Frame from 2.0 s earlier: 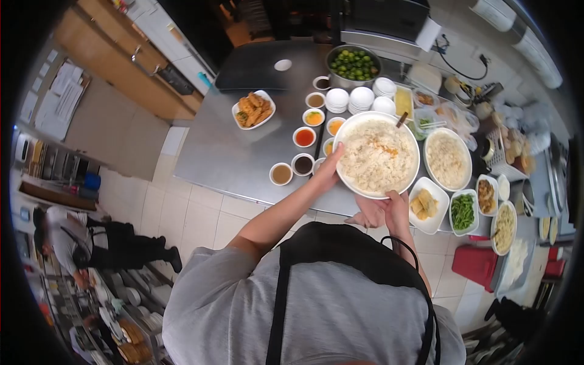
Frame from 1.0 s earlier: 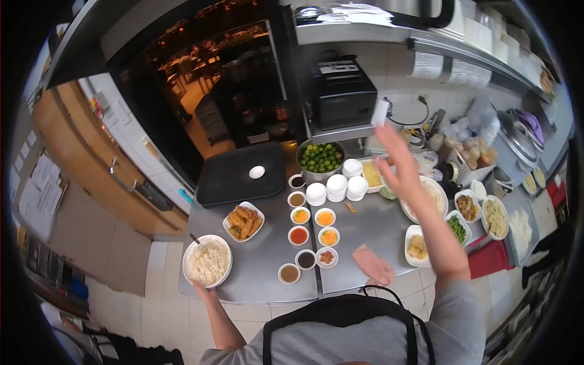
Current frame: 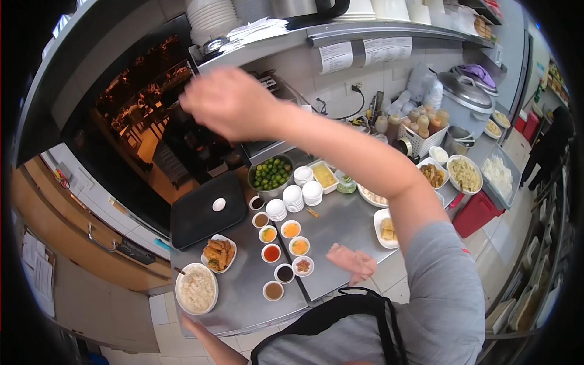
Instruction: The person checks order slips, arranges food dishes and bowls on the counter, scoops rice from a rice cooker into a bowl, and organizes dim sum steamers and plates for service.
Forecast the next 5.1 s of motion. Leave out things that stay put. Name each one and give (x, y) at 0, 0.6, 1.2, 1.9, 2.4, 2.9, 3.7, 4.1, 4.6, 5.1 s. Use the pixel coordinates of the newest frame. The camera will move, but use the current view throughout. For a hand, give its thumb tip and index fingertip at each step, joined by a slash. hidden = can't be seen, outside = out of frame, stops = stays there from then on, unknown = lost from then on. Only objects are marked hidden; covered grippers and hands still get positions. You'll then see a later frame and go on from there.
white order slip: (336, 57) (336, 57) (335, 34) (239, 35) hidden hidden hidden hidden hidden hidden
stack of paper order slips: (254, 33) (254, 33) (254, 33) (265, 31) outside outside (241, 28) (270, 20) stops
chrome service bell: (214, 46) (214, 46) (214, 46) (214, 46) (214, 46) (214, 46) (278, 17) (283, 16) (282, 20) (288, 23)
steel kettle with black handle: (308, 10) (308, 10) (308, 10) (308, 10) (308, 10) (308, 10) (308, 10) (308, 10) outside outside
left hand: (182, 307)/(187, 309) (308, 144)/(305, 142) (325, 34)/(330, 22) (242, 27)/(235, 25) outside unknown
right hand: (203, 115)/(191, 103) (422, 179)/(419, 173) (459, 173)/(456, 169) (456, 181)/(453, 178) (434, 168)/(432, 165) (257, 18)/(251, 12) (283, 22)/(276, 13) (288, 14)/outside outside outside

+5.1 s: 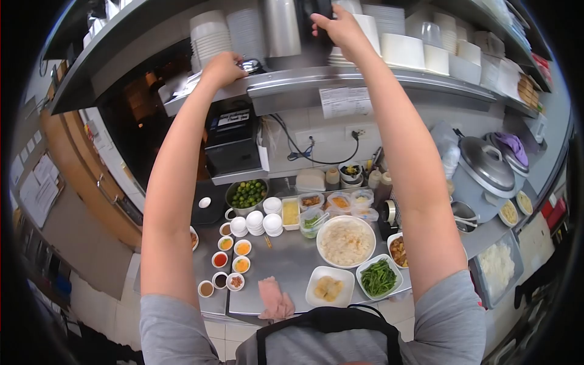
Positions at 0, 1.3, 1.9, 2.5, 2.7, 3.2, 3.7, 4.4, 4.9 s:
pink cleaning cloth: (275, 298) (275, 298) (279, 302) (366, 266) (368, 283) (299, 253) (284, 306) (416, 298) (408, 316)
square white dish of yellow dim sum: (329, 287) (329, 287) (329, 287) (330, 287) (311, 286) (255, 289) (275, 276) (275, 264) (275, 264)
left hand: (243, 71)/(241, 57) (242, 51)/(239, 36) (277, 291)/(276, 289) (314, 294)/(317, 287) (292, 296)/(298, 287) (242, 305)/(243, 296) (263, 291)/(266, 284) (359, 279)/(357, 279) (366, 281)/(364, 273)
right hand: (314, 15)/(316, 11) (436, 262)/(436, 254) (334, 279)/(330, 271) (375, 261)/(369, 254) (375, 278)/(368, 272) (290, 263)/(292, 251) (286, 309)/(279, 293) (429, 291)/(431, 288) (417, 306)/(414, 306)

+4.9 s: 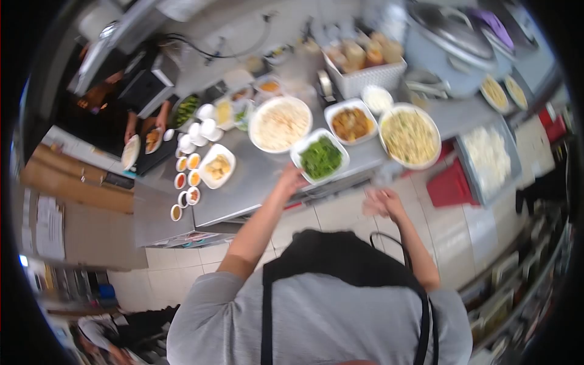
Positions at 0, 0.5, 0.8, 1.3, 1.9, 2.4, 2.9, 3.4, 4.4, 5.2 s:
pink cleaning cloth: (375, 203) (345, 180) (342, 182) (345, 187) (343, 194) (355, 202) (418, 238) (420, 230) (343, 182) (329, 167)
square white dish of green vegetables: (320, 157) (320, 157) (321, 158) (324, 162) (326, 166) (339, 172) (416, 201) (418, 193) (320, 157) (311, 136)
large round bowl of fried rice: (280, 124) (280, 124) (280, 125) (263, 142) (267, 145) stops
small bowl of white rice: (377, 99) (377, 99) (377, 99) (377, 99) (377, 99) (383, 103) (384, 102) (385, 94) (235, 191) (229, 186)
left hand: (304, 163)/(303, 155) (278, 151)/(278, 150) (276, 146)/(275, 140) (253, 166)/(255, 162) (360, 108)/(358, 99) (376, 108)/(399, 87) (375, 107)/(403, 92) (374, 98)/(409, 85) (232, 204)/(235, 167) (224, 200)/(205, 188)
right hand: (378, 192)/(374, 192) (350, 157)/(349, 156) (346, 163)/(345, 165) (349, 169)/(348, 169) (350, 176)/(350, 173) (361, 183)/(362, 179) (433, 220)/(432, 216) (435, 212)/(434, 207) (346, 164)/(344, 162) (334, 150)/(333, 150)

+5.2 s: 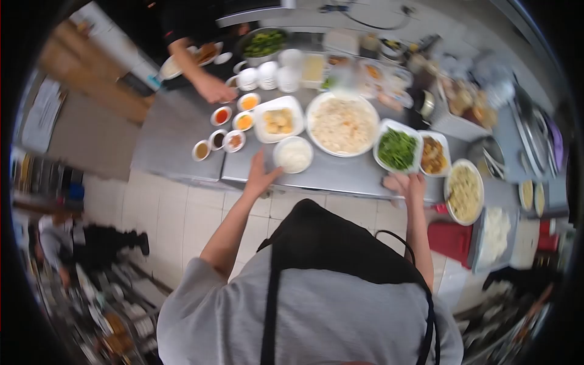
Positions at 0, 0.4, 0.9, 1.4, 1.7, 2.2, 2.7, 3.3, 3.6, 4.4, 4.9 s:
pink cleaning cloth: (395, 183) (396, 138) (391, 130) (369, 155) (358, 159) (385, 143) (332, 197) (376, 168) (374, 166) (375, 213) (390, 204)
square white dish of green vegetables: (398, 148) (395, 113) (393, 106) (395, 111) stops
left hand: (281, 168)/(262, 144) (281, 174)/(264, 154) (279, 171)/(265, 154) (280, 162)/(284, 157) (276, 164)/(279, 157) (275, 163)/(278, 157) (276, 163)/(279, 158) (276, 166)/(279, 161) (274, 173)/(277, 171) (331, 192)/(335, 189) (375, 210)/(388, 195)
right hand: (410, 172)/(408, 171) (409, 126)/(405, 129) (404, 122)/(401, 125) (369, 141)/(369, 138) (362, 144)/(365, 141) (378, 134)/(393, 126) (330, 202)/(327, 192) (360, 172)/(375, 155) (363, 167)/(367, 151) (383, 208)/(385, 202) (404, 193)/(395, 188)

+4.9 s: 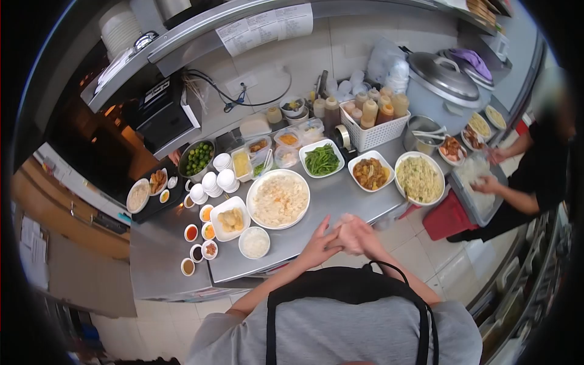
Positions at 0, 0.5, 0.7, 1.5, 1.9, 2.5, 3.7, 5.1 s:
pink cleaning cloth: (349, 235) (355, 202) (346, 198) (348, 197) (344, 196) (344, 197) (351, 196) (352, 219)
white order slip: (235, 38) (235, 38) (235, 38) (216, 61) (190, 71) (184, 63) stops
overlapping white order slips: (283, 23) (283, 23) (283, 23) (283, 23) (283, 23) (282, 24) (301, 19) (262, 37)
left hand: (339, 246)/(342, 229) (315, 170)/(312, 159) (269, 115)/(260, 106) (207, 54)/(201, 47) (179, 67)/(176, 58) (264, 34)/(258, 25) (300, 24)/(292, 15) (270, 86)/(266, 77)
right hand: (354, 220)/(345, 220) (353, 211)/(350, 199) (347, 217)/(342, 200) (349, 211)/(345, 195) (346, 214)/(343, 198) (345, 213)/(342, 199) (352, 213)/(350, 199) (360, 231)/(354, 223)

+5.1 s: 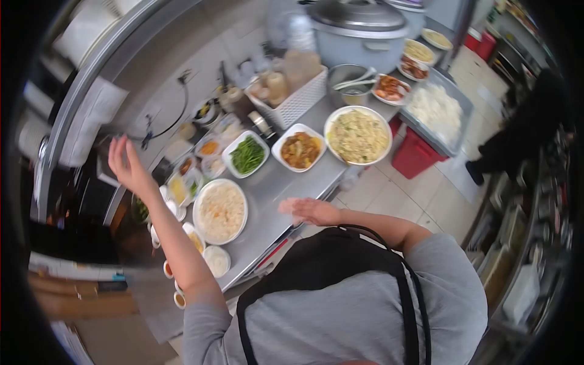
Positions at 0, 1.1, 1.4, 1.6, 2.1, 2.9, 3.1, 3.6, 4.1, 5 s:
pink cleaning cloth: (292, 209) (405, 104) (414, 103) (416, 113) (436, 147) (436, 135) (438, 148) (426, 131) (415, 115) (338, 141)
white dish of roast chicken: (391, 89) (394, 89) (397, 91) (392, 93) (400, 93) (314, 154) (299, 168) (285, 174) (279, 177) (278, 168)
left hand: (131, 141)/(125, 133) (384, 90)/(382, 93) (384, 101)/(383, 100) (384, 103)/(384, 102) (391, 102)/(389, 98) (302, 180)/(299, 159) (287, 194)/(284, 174) (278, 206)/(271, 186) (276, 207)/(269, 189) (275, 197)/(267, 183)
right hand: (305, 218)/(294, 212) (409, 97)/(409, 99) (416, 95)/(414, 98) (419, 102)/(416, 104) (438, 136)/(437, 136) (438, 122)/(439, 127) (436, 129)/(438, 132) (431, 114)/(428, 112) (417, 95)/(411, 97) (343, 146)/(330, 135)

